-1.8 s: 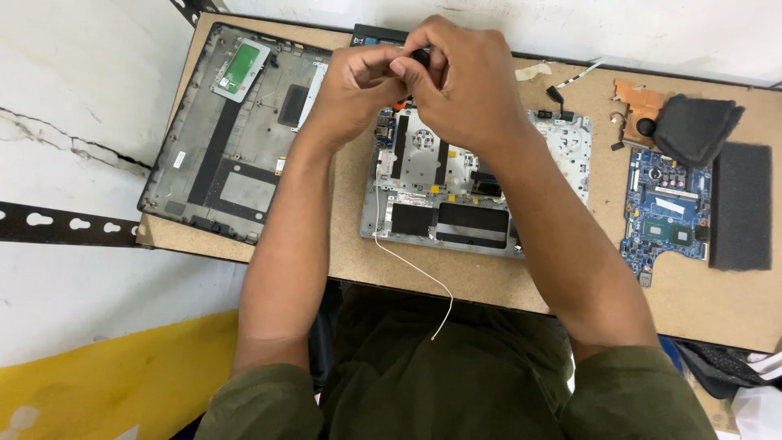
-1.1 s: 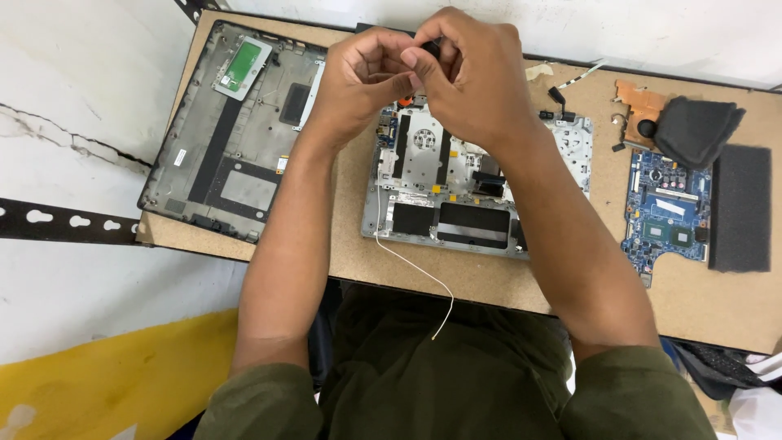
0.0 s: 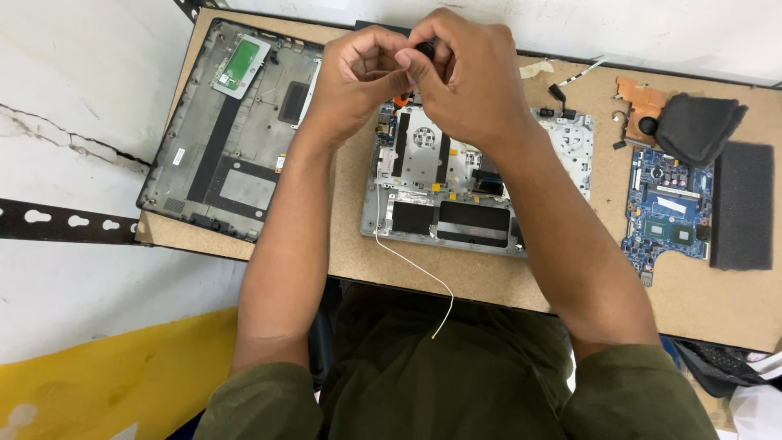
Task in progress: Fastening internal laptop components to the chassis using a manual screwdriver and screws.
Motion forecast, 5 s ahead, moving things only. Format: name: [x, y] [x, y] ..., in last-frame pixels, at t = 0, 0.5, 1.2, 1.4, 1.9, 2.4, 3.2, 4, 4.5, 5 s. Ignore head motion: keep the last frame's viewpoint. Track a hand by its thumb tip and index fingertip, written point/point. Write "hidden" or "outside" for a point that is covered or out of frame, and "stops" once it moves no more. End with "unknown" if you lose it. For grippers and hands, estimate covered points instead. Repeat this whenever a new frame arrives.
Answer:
orange and black screwdriver: [413, 73] [413, 73] [413, 75] [413, 75] [425, 63] [434, 60] [393, 47] [429, 70] [465, 34] [413, 72]
left hand: [421, 72]/[415, 60] [421, 71]/[413, 59] [421, 72]/[414, 60] [420, 70]/[415, 60] [426, 94]/[418, 65] [418, 102]/[418, 103] [477, 126]/[477, 121] [602, 204]/[591, 209] [489, 100]/[497, 103] [417, 100]/[419, 82]
right hand: [393, 50]/[410, 56] [396, 51]/[410, 56] [396, 52]/[409, 56] [394, 50]/[408, 57] [412, 30]/[427, 43] [433, 13]/[450, 27] [424, 31]/[423, 22] [412, 63]/[413, 64] [488, 0]/[483, 16] [419, 30]/[423, 51]

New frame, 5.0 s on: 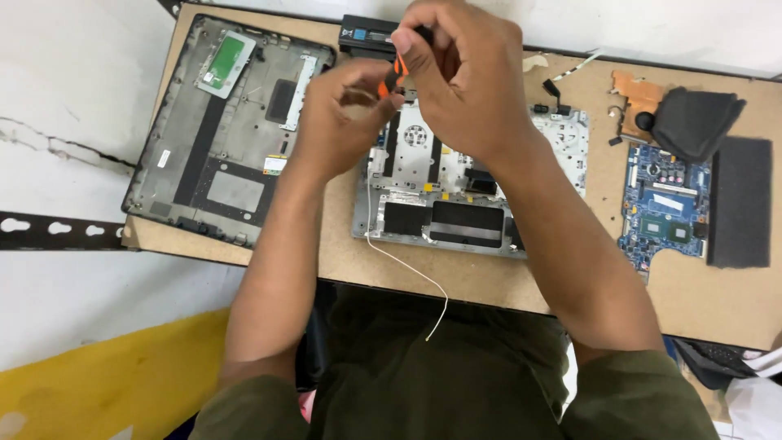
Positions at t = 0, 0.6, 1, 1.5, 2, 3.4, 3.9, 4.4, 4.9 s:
orange and black screwdriver: [397, 70] [384, 88] [379, 94] [374, 100] [369, 110] stops
left hand: [403, 98]/[405, 80] [392, 111]/[392, 114] [387, 117]/[370, 126] [388, 116]/[393, 114] [381, 106]/[386, 92] [385, 110]/[363, 109] [387, 104]/[349, 100] [377, 109]/[369, 107] [372, 107]/[376, 102]
right hand: [399, 26]/[406, 48] [367, 59]/[373, 60] [360, 68]/[366, 70] [353, 75]/[360, 83] [344, 91]/[354, 85] [342, 80]/[356, 92] [338, 89]/[353, 99] stops

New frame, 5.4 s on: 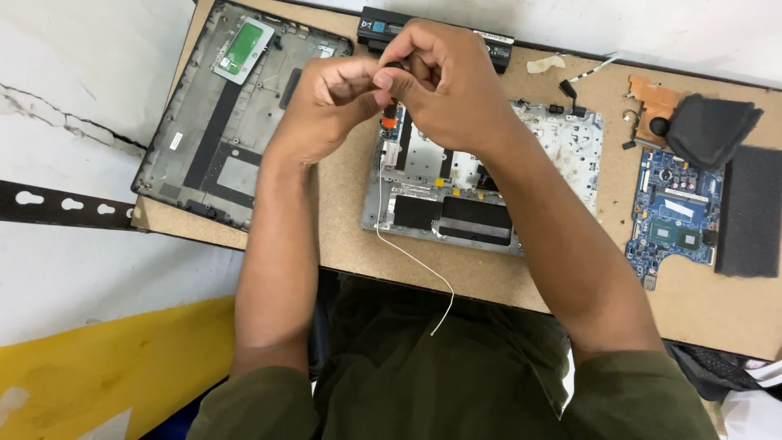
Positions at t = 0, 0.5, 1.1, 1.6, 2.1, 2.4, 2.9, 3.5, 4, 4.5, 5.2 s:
left hand: [396, 99]/[402, 89] [391, 101]/[398, 90] [395, 97]/[402, 78] [389, 95]/[399, 85] [394, 92]/[402, 70] [403, 96]/[386, 77] [408, 99]/[390, 84] [403, 96]/[394, 80] [398, 94]/[395, 67] [400, 97]/[399, 81] [404, 103]/[391, 83]

